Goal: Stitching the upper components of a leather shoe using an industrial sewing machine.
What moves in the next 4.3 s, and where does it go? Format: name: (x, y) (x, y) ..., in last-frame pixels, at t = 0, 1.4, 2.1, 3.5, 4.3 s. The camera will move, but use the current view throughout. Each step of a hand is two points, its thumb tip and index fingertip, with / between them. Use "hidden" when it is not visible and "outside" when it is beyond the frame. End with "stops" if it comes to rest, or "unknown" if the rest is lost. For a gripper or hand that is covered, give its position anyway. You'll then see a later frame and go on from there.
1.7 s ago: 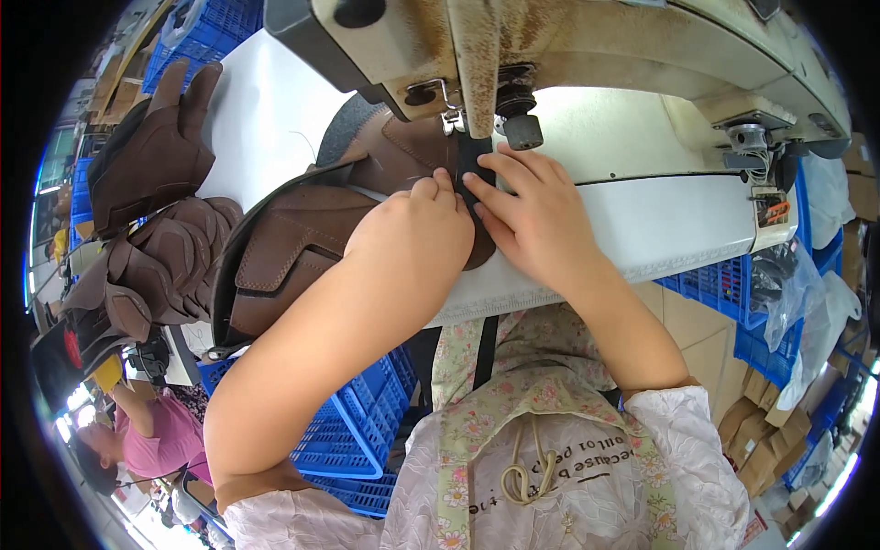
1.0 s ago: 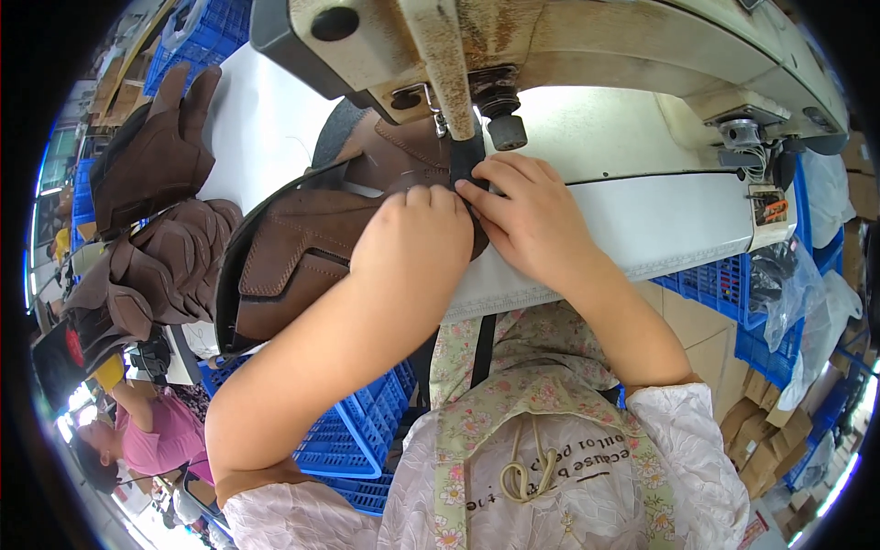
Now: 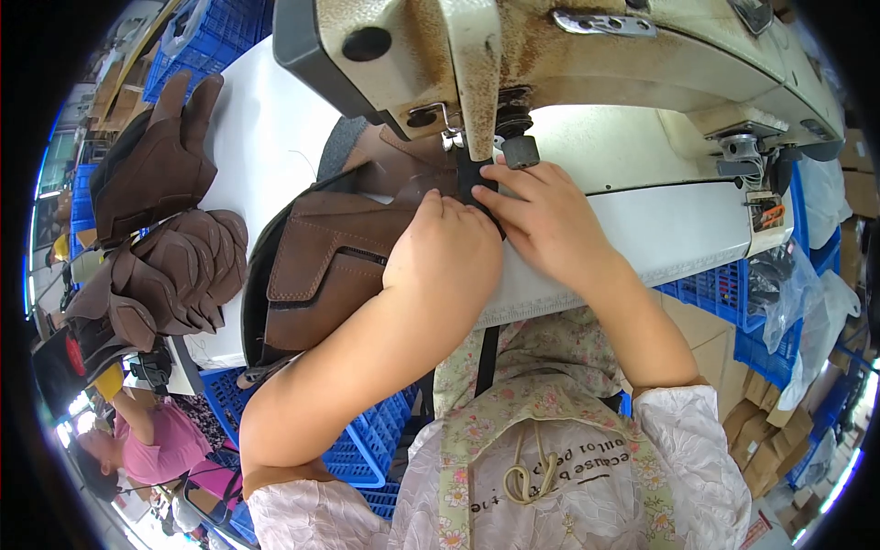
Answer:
left hand: (459, 250)/(460, 214) (461, 235)/(459, 197) (461, 240)/(457, 203) (454, 242)/(461, 222) (456, 232)/(461, 221)
right hand: (503, 221)/(483, 194) (504, 183)/(486, 170) (521, 177)/(489, 172) stops

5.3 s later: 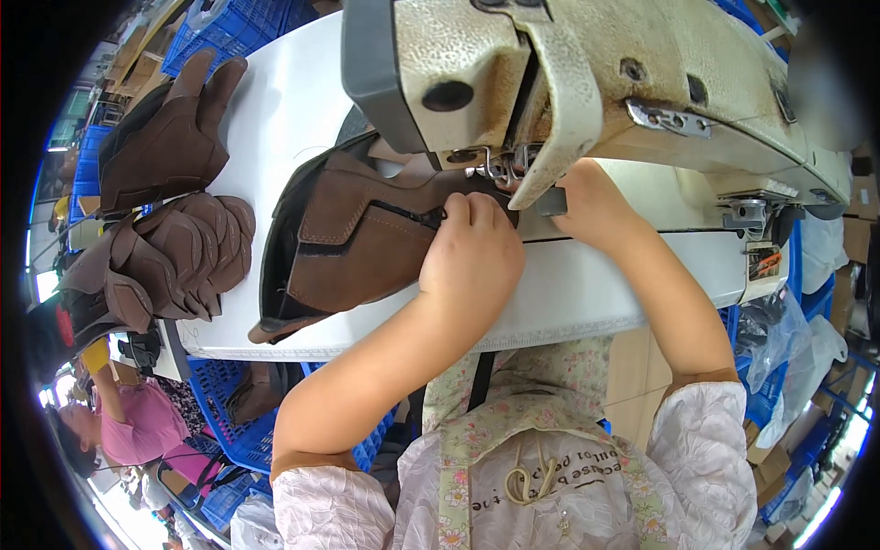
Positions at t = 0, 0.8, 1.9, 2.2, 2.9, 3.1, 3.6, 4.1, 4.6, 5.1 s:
brown leather boot upper with zipper: (385, 220) (382, 198) (360, 160) (351, 146) (353, 125) (350, 125) (335, 141) (330, 149) (331, 138) (329, 116)
left hand: (489, 246)/(482, 222) (487, 257)/(482, 213) (462, 242)/(469, 205) (454, 239)/(461, 201) (434, 233)/(452, 199) (433, 234)/(454, 201) (425, 236)/(455, 201) (427, 239)/(457, 201) (432, 233)/(458, 195) (432, 219)/(454, 180)
right hand: (536, 195)/(526, 193) (537, 193)/(527, 193) (543, 187)/(495, 173) (543, 191)/(496, 177) (533, 206)/(500, 189) (525, 196)/(491, 189) (514, 209)/(488, 195) (520, 217)/(518, 209) (525, 215)/(522, 207) (525, 199)/(533, 206)

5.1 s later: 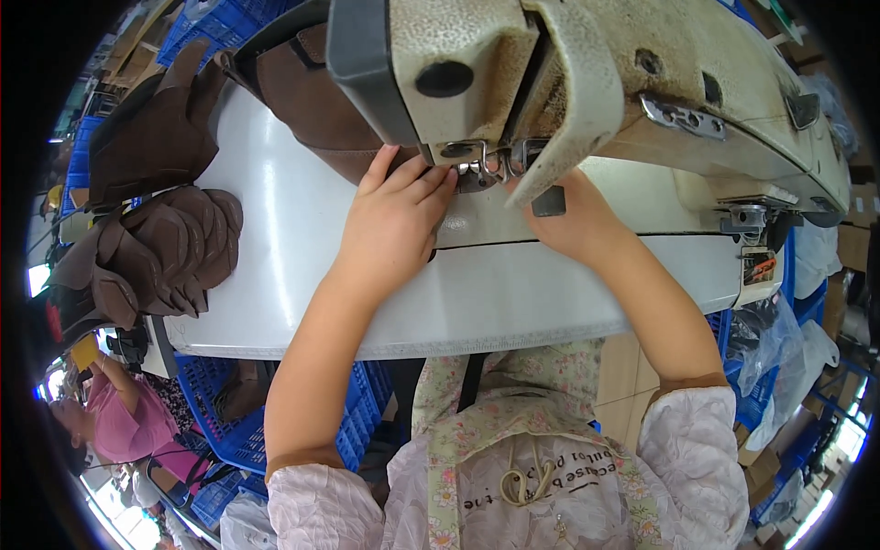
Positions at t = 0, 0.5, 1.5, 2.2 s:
brown leather boot upper with zipper: (323, 107) (326, 102) (298, 98) (301, 94)
right hand: (521, 198)/(530, 205) (523, 201)/(525, 202) (515, 199)/(519, 199) (516, 202)/(511, 194)

